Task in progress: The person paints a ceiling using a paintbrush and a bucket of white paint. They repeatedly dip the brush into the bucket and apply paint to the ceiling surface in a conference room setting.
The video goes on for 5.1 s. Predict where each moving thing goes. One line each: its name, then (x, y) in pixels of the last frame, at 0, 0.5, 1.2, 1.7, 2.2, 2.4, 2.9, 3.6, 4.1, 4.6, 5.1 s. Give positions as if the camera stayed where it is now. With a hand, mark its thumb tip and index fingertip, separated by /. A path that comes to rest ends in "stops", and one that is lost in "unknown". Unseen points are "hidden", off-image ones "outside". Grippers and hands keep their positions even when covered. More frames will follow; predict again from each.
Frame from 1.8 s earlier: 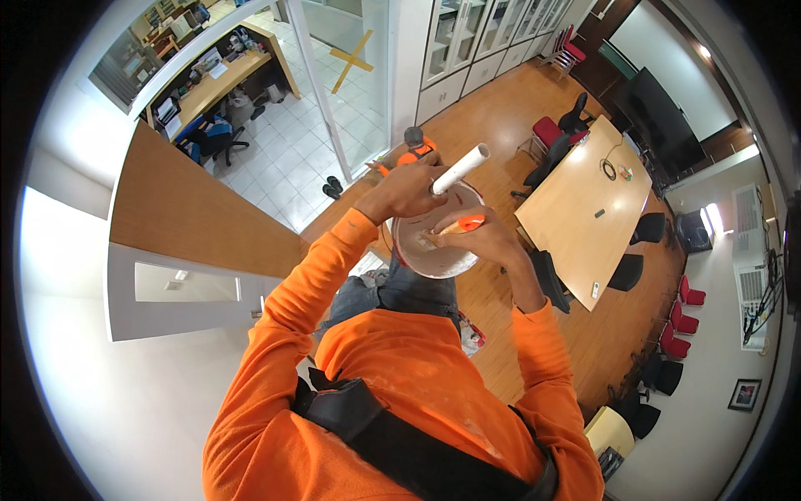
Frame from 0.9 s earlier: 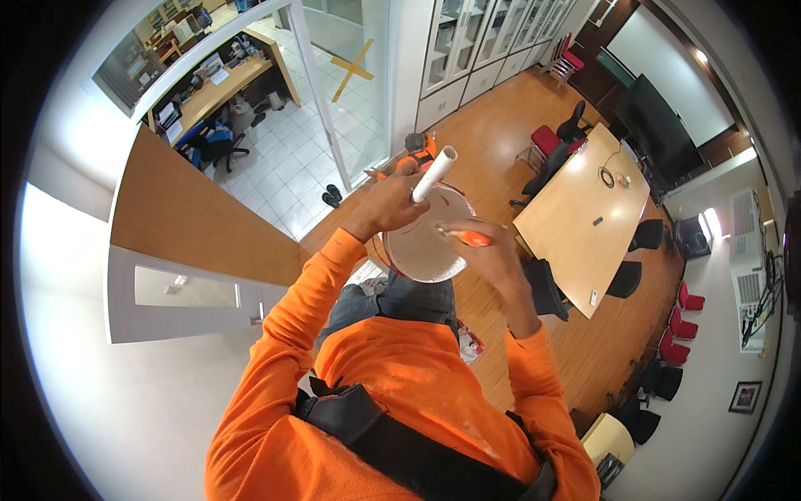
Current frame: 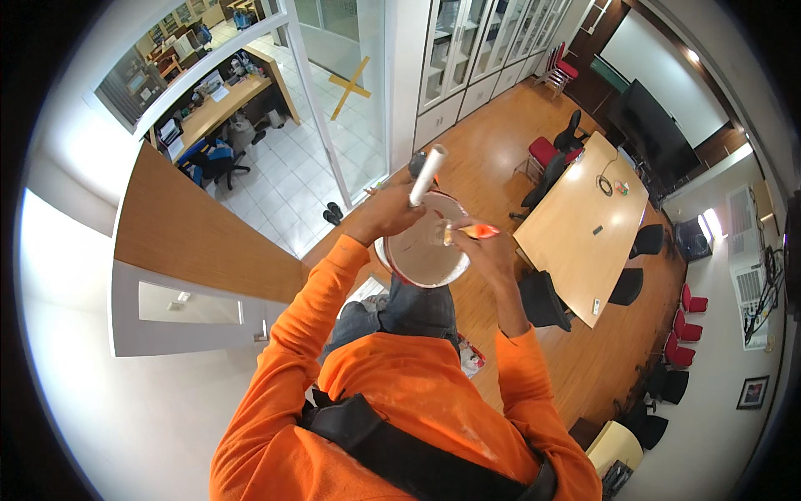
white paint bucket: (424, 240) (418, 227) (341, 227) (361, 241) (355, 236) (349, 226) (351, 237) (363, 221) (377, 247) (400, 221) (397, 216)
white stirring pipe: (425, 177) (376, 169) (258, 208) (287, 217) (307, 196) (282, 202) (300, 210) (332, 158) (311, 191) (340, 147) (372, 144)
left hand: (420, 209)/(426, 188) (387, 200)/(386, 183) (306, 242)/(306, 224) (327, 244)/(323, 223) (329, 219)/(330, 197) (316, 227)/(317, 203) (321, 238)/(319, 216) (348, 191)/(354, 164) (353, 227)/(361, 198) (379, 194)/(392, 157) (382, 189)/(399, 157)
right hand: (457, 232)/(455, 231) (497, 227)/(486, 217) unknown

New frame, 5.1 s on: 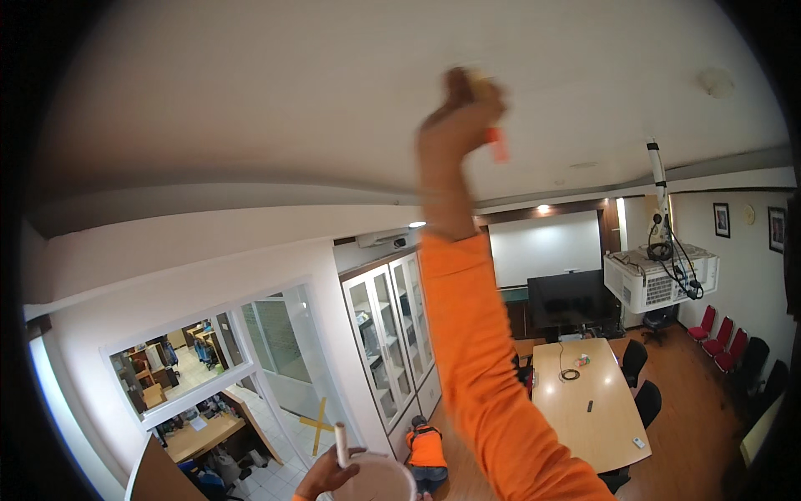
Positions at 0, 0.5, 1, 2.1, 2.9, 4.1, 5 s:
orange-tipped paintbrush: (484, 100) (614, 88) (554, 92) (658, 90) (413, 441) outside (444, 500)
white paint bucket: (374, 482) (361, 492) (367, 472) (359, 472) (368, 494) outside outside
white stirring pipe: (342, 447) (318, 463) (314, 451) (321, 444) (331, 464) (389, 473) (431, 464)
left hand: (357, 469)/(361, 451) (343, 484)/(345, 469) (344, 472)/(346, 459) (346, 469)/(350, 455) (350, 483)/(350, 466) (417, 483)/(411, 476) (432, 478)/(435, 473)
right hand: (496, 81)/(491, 79) (605, 83)/(586, 70) (553, 77)/(543, 76) (661, 78)/(645, 68) (412, 440)/(411, 433) outside (445, 500)/(441, 498)

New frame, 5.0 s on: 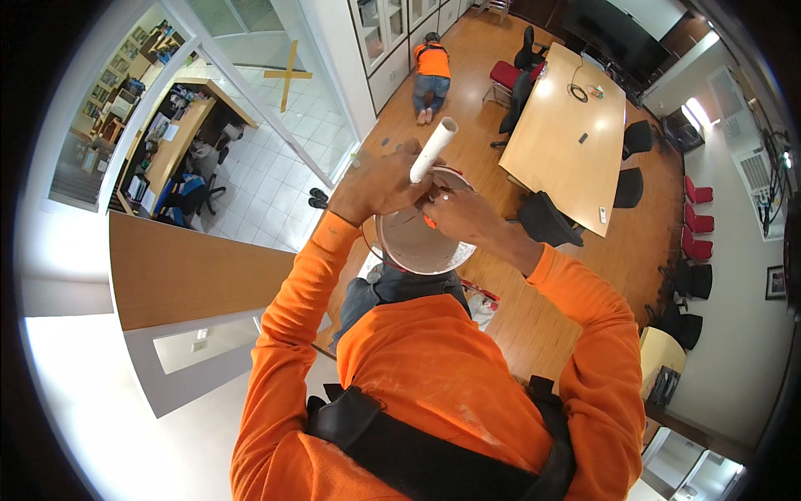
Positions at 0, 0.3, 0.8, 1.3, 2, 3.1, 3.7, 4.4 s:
orange-tipped paintbrush: (434, 210) (429, 222) (436, 209) (466, 191) (465, 43) hidden hidden hidden
white paint bucket: (425, 223) (438, 227) (434, 221) (421, 203) (350, 204) (279, 233) (263, 233) (270, 240)
white stirring pipe: (432, 152) (460, 161) (451, 146) (416, 126) (283, 189) (214, 252) (194, 257) (203, 262)
left hand: (429, 179)/(433, 168) (445, 191)/(441, 177) (440, 180)/(438, 166) (412, 162)/(414, 149) (316, 193)/(311, 181) (256, 260)/(252, 250) (238, 254)/(233, 238) (243, 256)/(237, 234)
right hand: (435, 211)/(430, 206) (432, 219)/(434, 221) (433, 214)/(439, 211) (486, 182)/(480, 182) (518, 62)/(498, 46) unknown

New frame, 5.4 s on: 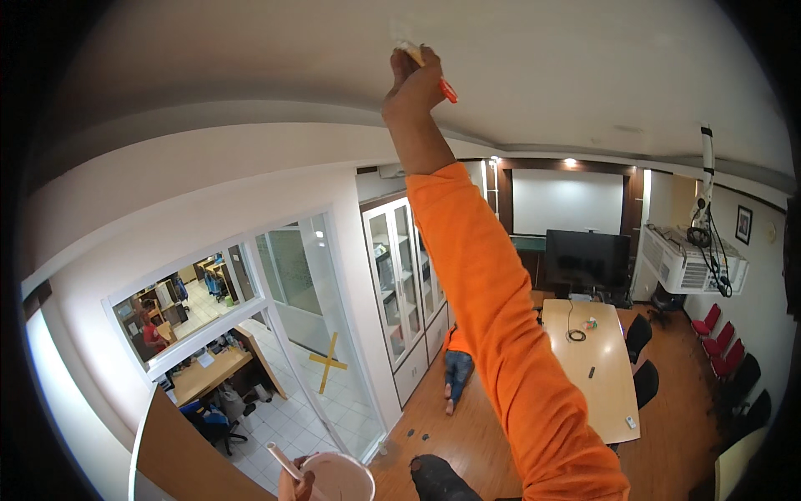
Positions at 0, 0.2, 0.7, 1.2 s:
orange-tipped paintbrush: (423, 63) (537, 40) (456, 50) (521, 39)
white paint bucket: (335, 482) (330, 479) (342, 490) (360, 489)
white stirring pipe: (285, 462) (270, 471) (287, 481) (320, 456)
left hand: (311, 474)/(304, 462) (304, 479)/(296, 469) (322, 489)/(315, 478) (339, 475)/(333, 460)
right hand: (445, 44)/(441, 43) (534, 24)/(523, 20) (483, 36)/(472, 31) (526, 32)/(508, 19)

